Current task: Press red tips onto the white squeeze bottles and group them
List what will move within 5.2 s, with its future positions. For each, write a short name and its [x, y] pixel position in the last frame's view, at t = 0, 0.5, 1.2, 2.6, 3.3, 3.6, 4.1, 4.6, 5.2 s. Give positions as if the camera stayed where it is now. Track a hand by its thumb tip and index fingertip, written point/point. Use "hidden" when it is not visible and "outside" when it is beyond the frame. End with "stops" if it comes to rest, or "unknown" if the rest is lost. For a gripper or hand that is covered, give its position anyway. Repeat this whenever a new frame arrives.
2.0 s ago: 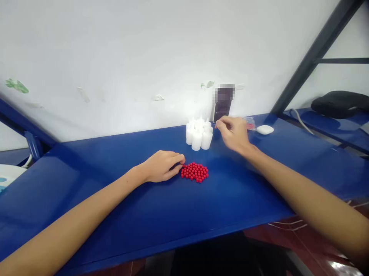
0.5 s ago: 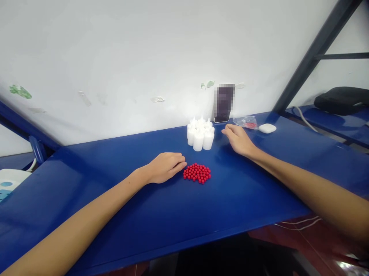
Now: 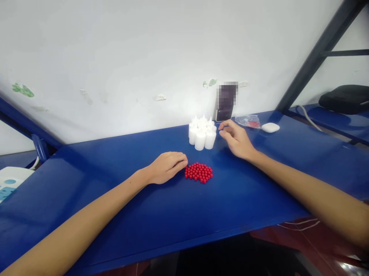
white plastic squeeze bottle: [209, 141] [209, 141] [217, 152] [217, 150] [220, 144] [219, 145] [215, 146] [204, 146] [206, 149]
left hand: [188, 162]/[185, 169] [185, 161]/[184, 167] [186, 161]/[187, 163] [187, 160]/[189, 162] [216, 169]/[213, 170] [215, 165]/[211, 167] [196, 155]/[194, 159] [193, 155]/[195, 158] [191, 159]/[192, 159]
right hand: [221, 133]/[220, 132] [216, 136]/[211, 134] [212, 144]/[215, 144] [209, 153]/[208, 155] [212, 148]/[212, 151] [212, 148]/[212, 151] [205, 148]/[209, 154] [199, 152]/[209, 153] [198, 149]/[209, 157]

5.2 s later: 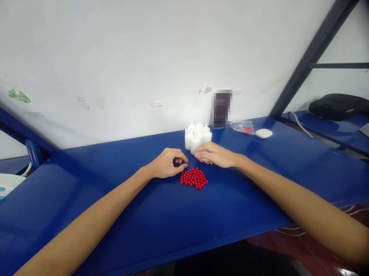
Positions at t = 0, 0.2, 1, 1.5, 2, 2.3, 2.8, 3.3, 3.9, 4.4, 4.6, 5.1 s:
white plastic squeeze bottle: [201, 156] [203, 157] [202, 157] [201, 158] [199, 154] [194, 151] [168, 154] stops
white plastic squeeze bottle: hidden hidden hidden hidden hidden hidden [200, 155] [212, 148] [202, 150] [198, 150] [198, 153] [197, 158]
small red tip: [186, 164] [188, 162] [195, 152] [193, 153] [190, 150] [188, 148] [166, 148] stops
small red tip: hidden hidden hidden hidden hidden hidden hidden hidden hidden [187, 148] [190, 152] [193, 157]
left hand: [187, 166]/[188, 165] [188, 158]/[189, 159] [195, 153]/[197, 152] [193, 157]/[194, 156] [195, 156]/[198, 155] [187, 149]/[186, 148] [169, 149]/[162, 152] [193, 171]/[202, 170] [186, 161]/[189, 162] [187, 151]/[189, 147] [191, 154]/[191, 152] [192, 158]/[193, 157]
right hand: [194, 155]/[205, 164] [194, 148]/[201, 163] [194, 148]/[201, 162] [192, 151]/[202, 163] [192, 153]/[198, 162] [195, 150]/[198, 157] [201, 158]/[196, 163] [208, 151]/[207, 157] [203, 150]/[199, 154] [198, 153]/[195, 156] [197, 156]/[196, 159] [192, 160]/[193, 167]

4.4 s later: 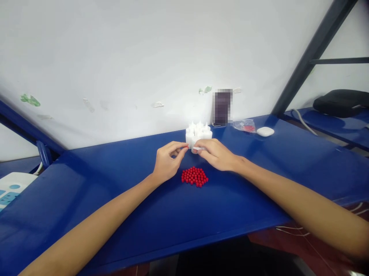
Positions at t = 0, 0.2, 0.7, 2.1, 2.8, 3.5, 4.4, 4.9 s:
white plastic squeeze bottle: [199, 149] [198, 151] [198, 157] [167, 147] [168, 152] stops
white plastic squeeze bottle: hidden hidden hidden [203, 154] [203, 142] [201, 149] [197, 156] [181, 150]
small red tip: [188, 146] [191, 150] [193, 155] hidden [167, 144] stops
left hand: [188, 150]/[190, 146] [191, 152]/[191, 151] [193, 156]/[194, 155] [166, 139]/[161, 145] [186, 161]/[186, 166] [186, 160]/[190, 160] [190, 160]/[195, 157] [189, 161]/[192, 160]
right hand: [199, 151]/[195, 155] [197, 154]/[197, 158] [192, 158]/[193, 165] [187, 156]/[196, 158] [196, 144]/[195, 145] [197, 150]/[201, 159] [190, 156]/[196, 165] [189, 158]/[194, 165]

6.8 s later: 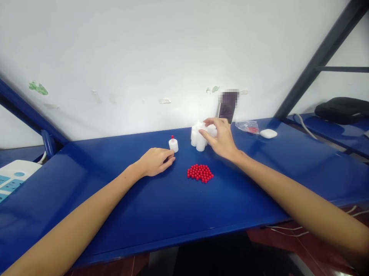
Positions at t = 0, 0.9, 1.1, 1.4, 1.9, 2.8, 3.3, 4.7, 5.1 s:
small red tip: hidden hidden hidden hidden hidden hidden [201, 136] [200, 144] [199, 145]
left hand: [174, 159]/[167, 163] [173, 158]/[168, 163] [173, 158]/[169, 163] [175, 155]/[170, 161] [182, 157]/[178, 164] [205, 135]/[208, 141] [202, 133]/[204, 138] [201, 143]/[199, 146] [200, 143]/[198, 147]
right hand: [201, 131]/[203, 125] [217, 131]/[217, 136] [218, 131]/[218, 139] [206, 134]/[204, 129] [201, 137]/[204, 137] [196, 143]/[198, 150] [198, 142]/[196, 152] [193, 150]/[193, 154] [193, 150]/[193, 155]

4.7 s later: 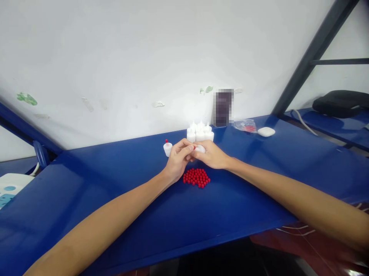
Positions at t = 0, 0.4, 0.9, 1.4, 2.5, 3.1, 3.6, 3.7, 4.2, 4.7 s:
white plastic squeeze bottle: [199, 150] [199, 150] [188, 135] [165, 137] [167, 146] stops
white plastic squeeze bottle: hidden hidden [202, 147] [203, 147] [202, 151] [203, 152] [195, 163] [194, 164] [196, 163] [195, 159]
small red tip: [194, 148] [194, 149] [177, 140] [162, 132] [166, 137] stops
left hand: [195, 147]/[194, 150] [195, 147]/[193, 151] [186, 131]/[186, 131] [166, 135]/[166, 135] [182, 178]/[167, 178] [179, 178]/[171, 181] [181, 167]/[169, 172] [181, 167]/[170, 173] [186, 169]/[184, 171] [187, 164]/[189, 161]
right hand: [188, 154]/[188, 159] [188, 155]/[189, 159] [191, 150]/[198, 156] [191, 148]/[200, 156] [191, 154]/[197, 158] [193, 152]/[201, 161] [182, 174]/[195, 166] [183, 175]/[195, 167] [184, 164]/[196, 167] [186, 159]/[195, 164]

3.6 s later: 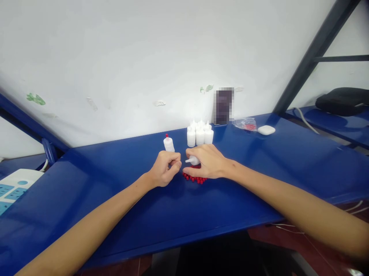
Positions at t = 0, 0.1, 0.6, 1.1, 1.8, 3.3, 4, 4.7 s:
white plastic squeeze bottle: [194, 160] [193, 161] [195, 160] [194, 156] [167, 137] [163, 137] stops
left hand: [181, 164]/[170, 169] [181, 164]/[170, 169] [185, 166]/[184, 168] [186, 161]/[188, 158] [166, 132]/[166, 133] [182, 163]/[189, 162] [182, 168]/[194, 168] [185, 173]/[192, 168]
right hand: [181, 171]/[194, 163] [182, 171]/[194, 164] [183, 161]/[195, 164] [186, 156]/[195, 161] [191, 145]/[194, 155] [190, 146]/[195, 157] [189, 148]/[192, 153] [189, 150]/[191, 154]

